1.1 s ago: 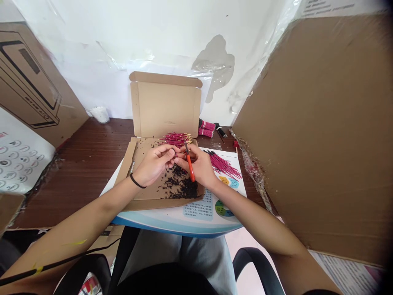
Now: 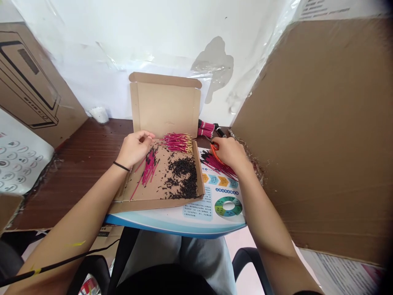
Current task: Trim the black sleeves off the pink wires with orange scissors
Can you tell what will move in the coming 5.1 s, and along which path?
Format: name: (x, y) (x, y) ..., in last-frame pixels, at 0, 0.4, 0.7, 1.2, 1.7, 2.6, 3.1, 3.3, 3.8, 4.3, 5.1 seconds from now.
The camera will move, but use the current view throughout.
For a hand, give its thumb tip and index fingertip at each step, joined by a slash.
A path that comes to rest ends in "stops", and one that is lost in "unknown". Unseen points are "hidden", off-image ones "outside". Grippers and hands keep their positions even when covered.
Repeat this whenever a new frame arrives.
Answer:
orange scissors: (214, 152) (213, 156) (212, 157) (199, 157) (198, 155) (192, 165) (193, 162) (190, 167) stops
pink wire: hidden hidden hidden hidden (158, 149) (176, 154) (172, 151) (173, 151) (174, 151) (174, 150) (175, 153)
left hand: (153, 139)/(156, 139) (155, 144)/(158, 146) (151, 146)/(152, 150) (157, 150)/(157, 153) (163, 146)/(164, 149) (178, 149)/(176, 151) (175, 146)/(175, 151) (174, 146)/(176, 152) (177, 150)/(176, 155) (177, 150)/(177, 154) (179, 153)/(177, 156)
right hand: (213, 147)/(212, 146) (213, 152)/(208, 150) (210, 150)/(206, 147) (195, 150)/(194, 146) (195, 149)/(194, 145) (174, 166)/(180, 157) (178, 158)/(183, 152) (177, 161)/(181, 156) (174, 162)/(182, 161) (175, 158)/(187, 164) (173, 162)/(190, 167)

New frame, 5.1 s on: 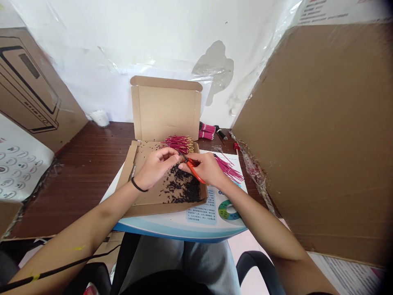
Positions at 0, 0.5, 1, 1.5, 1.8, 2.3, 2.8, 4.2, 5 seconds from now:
left hand: (181, 156)/(179, 159) (179, 152)/(178, 157) (180, 152)/(177, 156) (175, 152)/(173, 160) (174, 152)/(171, 164) (175, 152)/(173, 155) (183, 158)/(175, 168) (183, 158)/(172, 166) (186, 162)/(179, 171)
right hand: (175, 166)/(193, 170) (176, 165)/(184, 167) (175, 164)/(189, 170) (174, 164)/(183, 165) (174, 164)/(181, 161) (174, 162)/(184, 164) (181, 162)/(186, 158) (181, 161)/(184, 156) (188, 160)/(181, 154)

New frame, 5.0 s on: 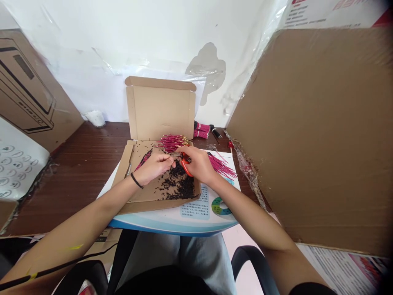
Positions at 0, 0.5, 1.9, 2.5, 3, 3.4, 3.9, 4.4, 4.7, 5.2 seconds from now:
left hand: (179, 160)/(173, 168) (179, 159)/(174, 169) (171, 162)/(172, 164) (171, 161)/(172, 166) (172, 161)/(172, 167) (173, 162)/(172, 167) (172, 160)/(163, 167) (172, 158)/(167, 164) (173, 159)/(165, 167) (174, 163)/(163, 172)
right hand: (182, 158)/(175, 153) (179, 160)/(174, 155) (188, 156)/(188, 158) (185, 158)/(186, 159) (185, 159)/(186, 160) (180, 163)/(186, 161) (177, 167)/(186, 163) (180, 162)/(187, 158) (179, 162)/(185, 158) (184, 159)/(188, 160)

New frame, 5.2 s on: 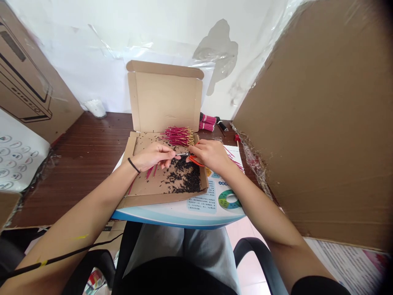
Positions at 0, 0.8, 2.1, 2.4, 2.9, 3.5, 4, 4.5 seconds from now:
orange scissors: (193, 158) (197, 151) (199, 150) (199, 151) (196, 151) (196, 152) (200, 152) (190, 158)
pink wire: (176, 153) (178, 148) (182, 149) (182, 147) (181, 147) (180, 151) stops
left hand: (180, 155)/(169, 165) (181, 149)/(178, 154) (186, 149)/(180, 156) (187, 146)/(182, 154) (186, 145)/(181, 155) (185, 150)/(179, 162) (182, 146)/(174, 144) (187, 154)/(180, 159)
right hand: (190, 152)/(193, 153) (183, 147)/(186, 143) (182, 147)/(186, 140) (182, 146)/(186, 139) (182, 147)/(184, 140) (184, 154)/(183, 146) (185, 150)/(189, 144) (185, 150)/(185, 148)

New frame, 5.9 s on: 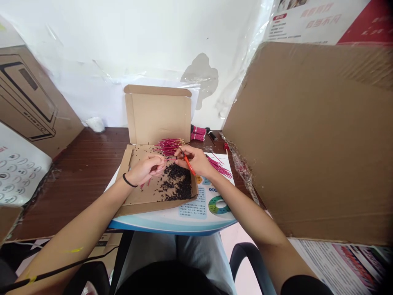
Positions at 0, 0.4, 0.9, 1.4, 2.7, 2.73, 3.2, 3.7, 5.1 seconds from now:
pink wire: (170, 159) (170, 159) (176, 176) (166, 160) (171, 156) (171, 156) (161, 129) (167, 141) hidden
left hand: (166, 163)/(157, 170) (167, 165)/(157, 171) (167, 180)/(150, 184) (160, 165)/(147, 166) (170, 157)/(169, 156) (170, 157)/(169, 157) (158, 129)/(157, 131) (166, 143)/(164, 144) (171, 153)/(167, 156)
right hand: (175, 162)/(176, 156) (177, 161)/(176, 155) (186, 155)/(182, 152) (181, 163)/(172, 157) (168, 165)/(172, 162) (168, 165)/(172, 163) (171, 161)/(174, 161) (171, 162)/(173, 161) (168, 165)/(174, 158)

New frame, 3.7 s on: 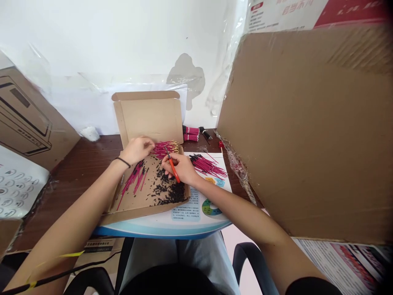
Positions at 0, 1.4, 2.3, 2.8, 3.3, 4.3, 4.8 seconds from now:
orange scissors: (174, 169) (173, 170) (174, 169) (175, 169) (173, 170) (177, 167) (202, 157)
pink wire: hidden (159, 159) (159, 160) (160, 162) (160, 162) (161, 159) (138, 154)
left hand: (158, 147)/(156, 148) (160, 158)/(157, 160) (160, 160)/(163, 162) (158, 159)/(163, 161) (159, 160)/(160, 158) (158, 160)/(161, 155) (133, 156)/(132, 163)
right hand: (161, 167)/(163, 165) (157, 170)/(164, 161) (164, 165)/(171, 166) (161, 165)/(172, 170) (155, 174)/(161, 166) (159, 171)/(163, 162) (201, 154)/(198, 155)

